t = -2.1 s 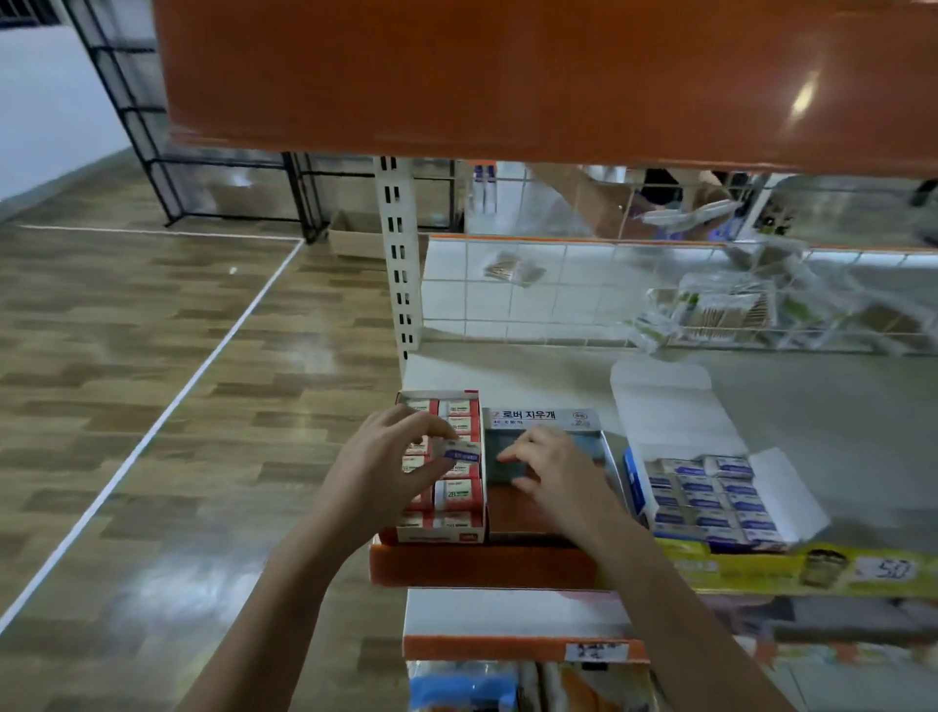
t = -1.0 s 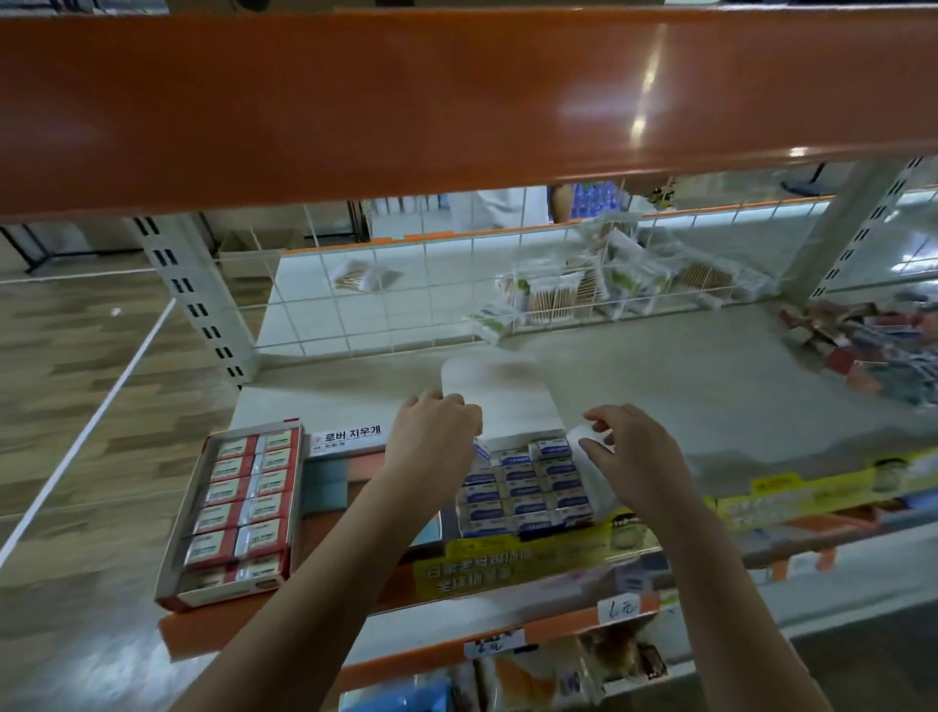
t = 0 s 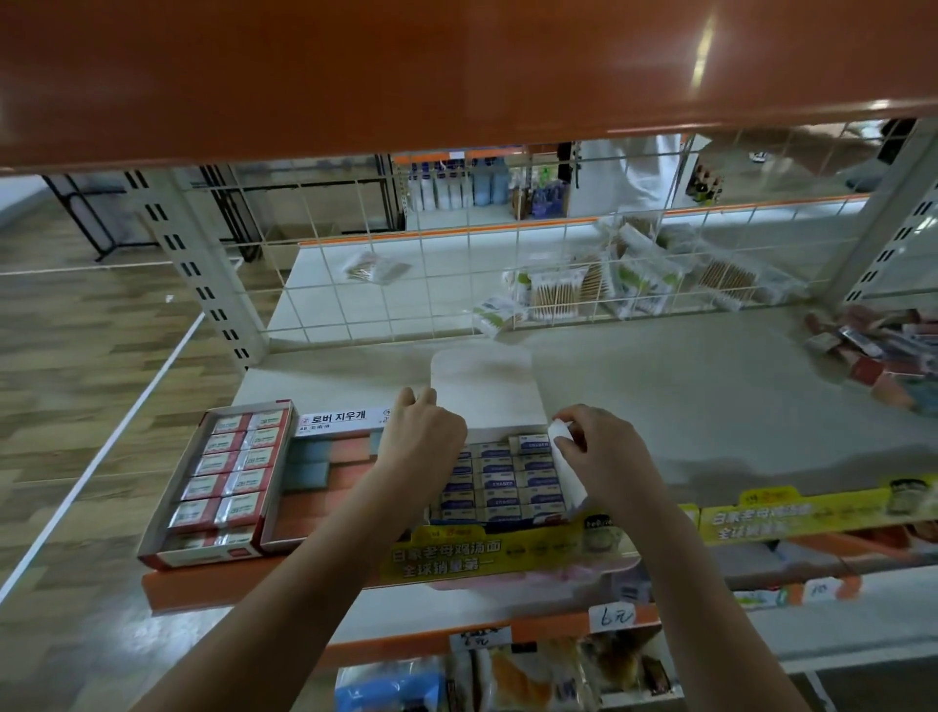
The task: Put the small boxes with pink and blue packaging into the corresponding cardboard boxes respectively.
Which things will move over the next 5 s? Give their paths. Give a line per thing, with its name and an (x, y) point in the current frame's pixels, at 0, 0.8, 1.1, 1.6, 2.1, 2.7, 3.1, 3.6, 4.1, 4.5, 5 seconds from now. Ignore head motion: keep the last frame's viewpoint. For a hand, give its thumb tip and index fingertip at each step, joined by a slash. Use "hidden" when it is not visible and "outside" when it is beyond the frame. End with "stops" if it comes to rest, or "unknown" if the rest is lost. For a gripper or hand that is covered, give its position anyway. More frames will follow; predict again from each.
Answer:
light blue eraser: hidden hidden hidden hidden hidden hidden outside outside outside outside (740, 520)
pink eraser: hidden hidden hidden hidden hidden hidden outside outside outside outside (795, 466)
left hand: (443, 431)/(446, 436) (719, 441)/(711, 418) outside outside outside outside outside outside outside outside (721, 528)/(727, 487)
right hand: (559, 428)/(553, 409) (732, 451)/(726, 435) outside outside outside outside outside outside outside outside (754, 485)/(762, 451)

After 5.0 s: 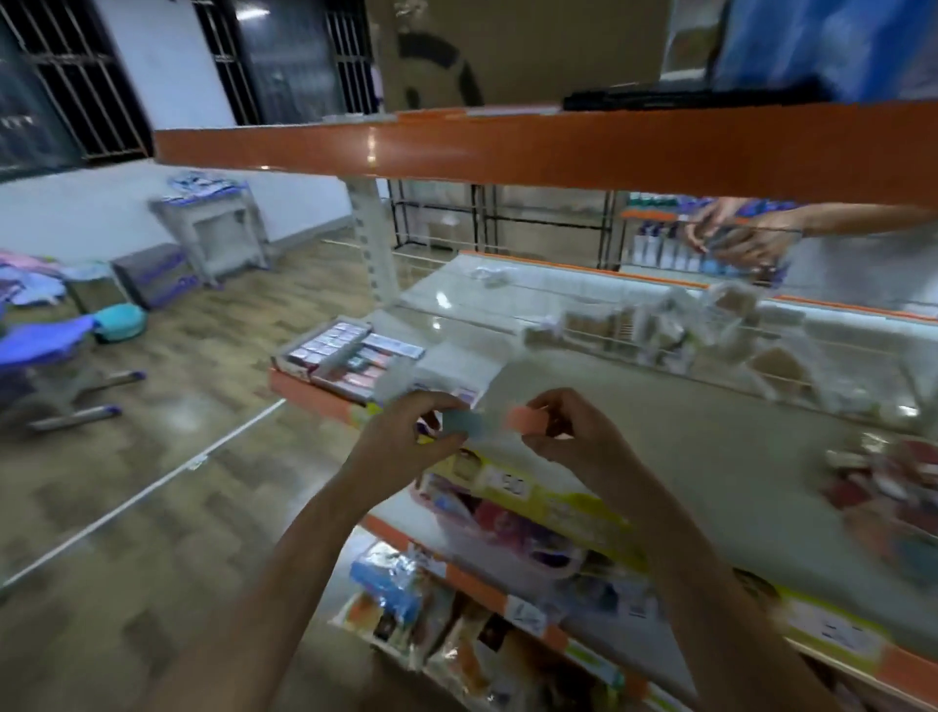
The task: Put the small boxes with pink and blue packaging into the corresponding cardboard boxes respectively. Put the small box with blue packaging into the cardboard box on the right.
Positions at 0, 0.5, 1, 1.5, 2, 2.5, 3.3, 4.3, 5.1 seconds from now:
light blue eraser: (462, 423) (348, 357) (347, 315) (346, 315) (351, 331) (386, 369) (384, 368) hidden hidden
pink eraser: (526, 420) (392, 343) (367, 346) (358, 354) (356, 353) hidden hidden hidden hidden
left hand: (466, 436)/(469, 404) (348, 371)/(351, 347) (350, 325)/(352, 307) (353, 327)/(355, 308) (355, 342)/(363, 327) (391, 371)/(409, 362) (397, 348)/(407, 350) (524, 387)/(546, 370) outside
right hand: (524, 440)/(528, 412) (392, 352)/(400, 337) (370, 348)/(379, 340) (371, 351)/(375, 348) (381, 345)/(395, 333) (390, 364)/(408, 362) (395, 368)/(407, 368) (543, 406)/(573, 391) outside

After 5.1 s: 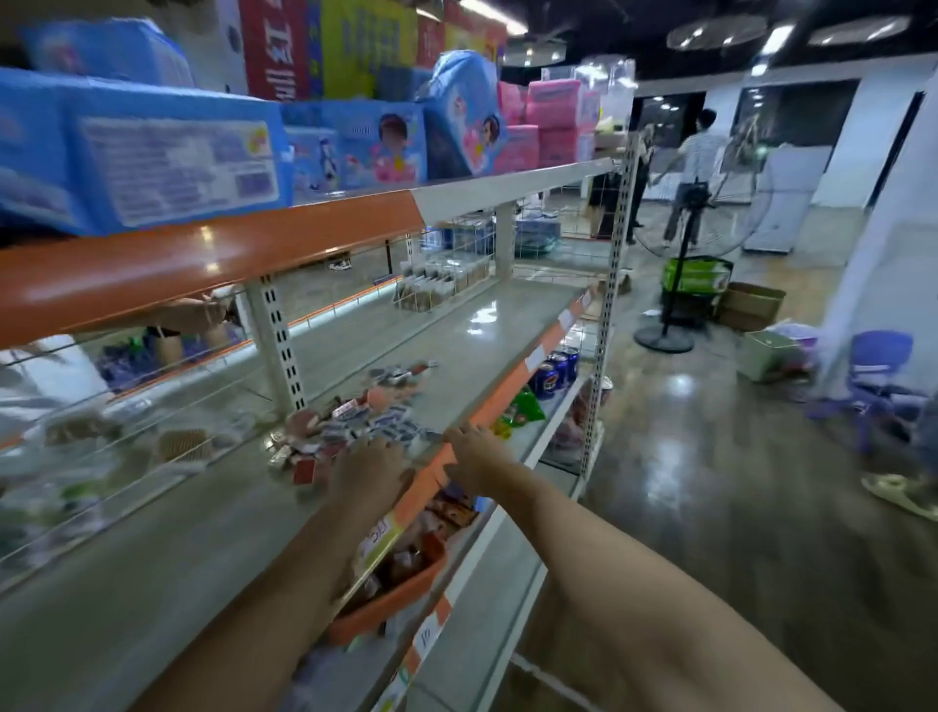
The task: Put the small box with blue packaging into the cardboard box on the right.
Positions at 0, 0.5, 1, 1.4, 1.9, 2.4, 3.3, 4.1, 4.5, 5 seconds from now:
small blue-and-white boxed eraser: hidden hidden (385, 461) (386, 458) (360, 448) (158, 653) outside outside hidden hidden
small blue-and-white boxed eraser: hidden hidden (436, 429) (431, 422) (398, 421) (230, 568) outside outside hidden hidden
left hand: (409, 461)/(395, 449) (391, 444)/(380, 425) (389, 455)/(376, 438) (387, 456)/(381, 445) (357, 462)/(355, 439) (161, 668)/(143, 659) outside outside outside outside
right hand: (449, 467)/(453, 441) (420, 429)/(423, 414) (426, 429)/(431, 427) (425, 425)/(423, 419) (394, 433)/(382, 421) (222, 586)/(200, 581) outside outside outside outside

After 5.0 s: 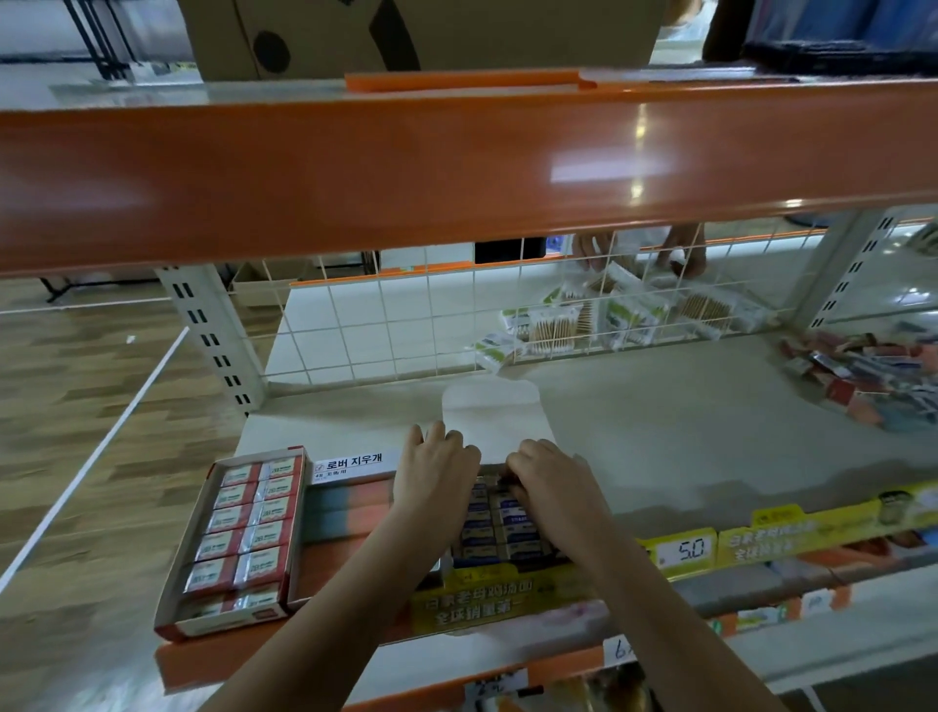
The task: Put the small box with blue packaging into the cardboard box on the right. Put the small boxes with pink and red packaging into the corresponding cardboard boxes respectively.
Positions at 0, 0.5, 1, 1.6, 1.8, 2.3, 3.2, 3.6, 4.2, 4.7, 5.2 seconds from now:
small red-and-white boxed eraser: hidden hidden hidden hidden hidden hidden (902, 352) (923, 349) outside outside (826, 528)
light blue eraser: hidden hidden hidden hidden hidden hidden outside outside outside outside (884, 491)
left hand: (454, 462)/(461, 458) (483, 460)/(479, 450) (803, 467)/(785, 433) outside outside outside (906, 362)/(905, 353) outside/(921, 344) outside outside (836, 549)/(825, 516)
right hand: (514, 470)/(509, 473) (513, 462)/(511, 449) (825, 485)/(828, 445) outside outside outside outside outside outside outside (879, 491)/(851, 480)

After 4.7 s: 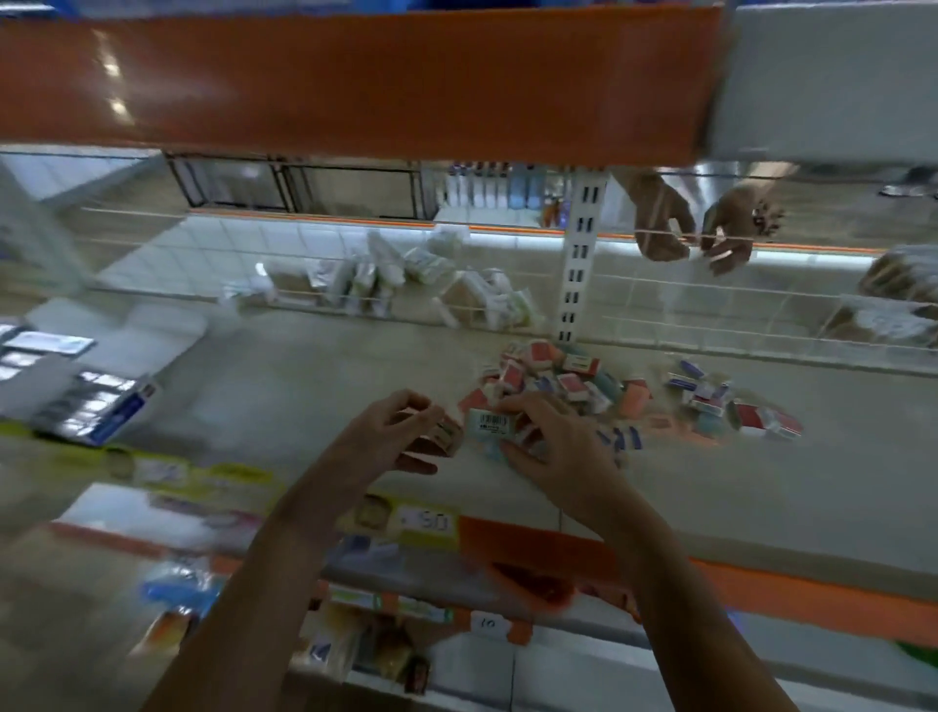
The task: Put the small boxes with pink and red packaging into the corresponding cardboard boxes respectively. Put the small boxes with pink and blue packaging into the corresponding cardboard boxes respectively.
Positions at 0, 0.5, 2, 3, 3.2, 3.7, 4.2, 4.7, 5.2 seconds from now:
small red-and-white boxed eraser: (443, 432) (121, 460) outside outside outside hidden hidden hidden hidden
light blue eraser: (491, 423) (176, 443) outside hidden hidden hidden hidden hidden hidden
left hand: (439, 408)/(437, 422) (128, 481)/(119, 449) outside outside outside outside (42, 378)/(94, 353) (329, 505)/(376, 463) (583, 449)/(630, 413)
right hand: (496, 436)/(491, 403) (179, 448)/(176, 434) outside outside outside outside (98, 386)/(140, 365) (367, 550)/(425, 528) (638, 529)/(668, 495)

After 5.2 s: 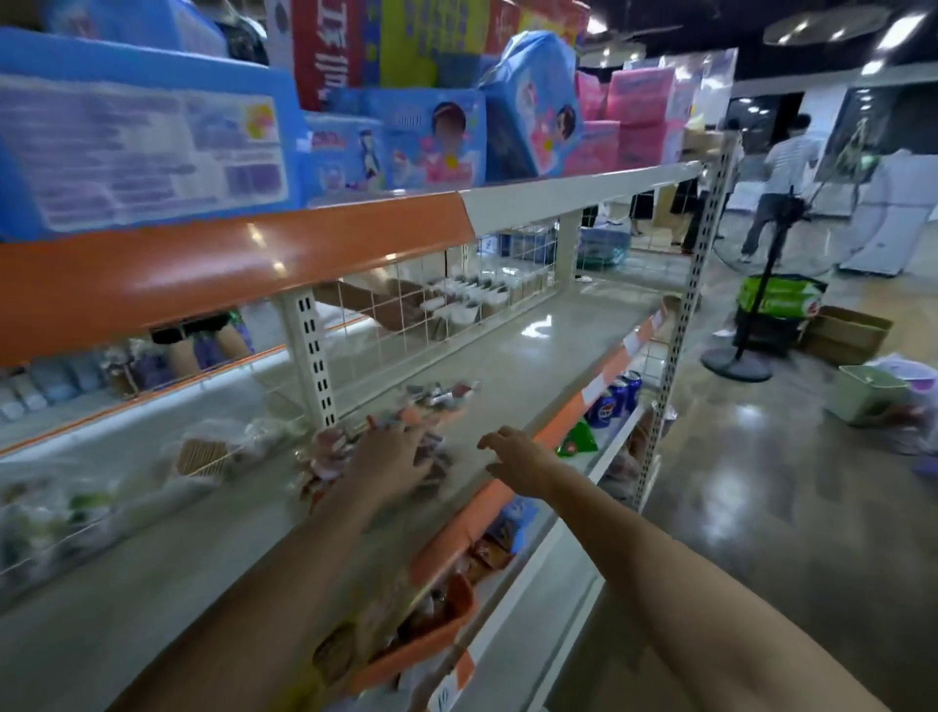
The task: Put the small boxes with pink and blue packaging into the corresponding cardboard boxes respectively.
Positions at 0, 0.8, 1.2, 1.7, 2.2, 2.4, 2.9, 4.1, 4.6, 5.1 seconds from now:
pink eraser: hidden (413, 415) (422, 406) (445, 407) (456, 413) (460, 421) (472, 437) outside hidden hidden
pink eraser: hidden hidden (467, 401) (481, 397) (484, 397) (485, 403) (492, 414) (254, 701) hidden hidden
left hand: (432, 450)/(435, 411) (422, 418)/(404, 407) (414, 397)/(415, 406) (437, 411)/(432, 401) (451, 416)/(455, 416) (453, 419)/(451, 412) (453, 415)/(461, 424) outside unknown
right hand: (488, 463)/(480, 439) (455, 406)/(450, 386) (471, 407)/(472, 396) (488, 406)/(479, 391) (490, 398)/(479, 400) (487, 396)/(489, 407) (491, 404)/(488, 416) outside/(263, 677) unknown

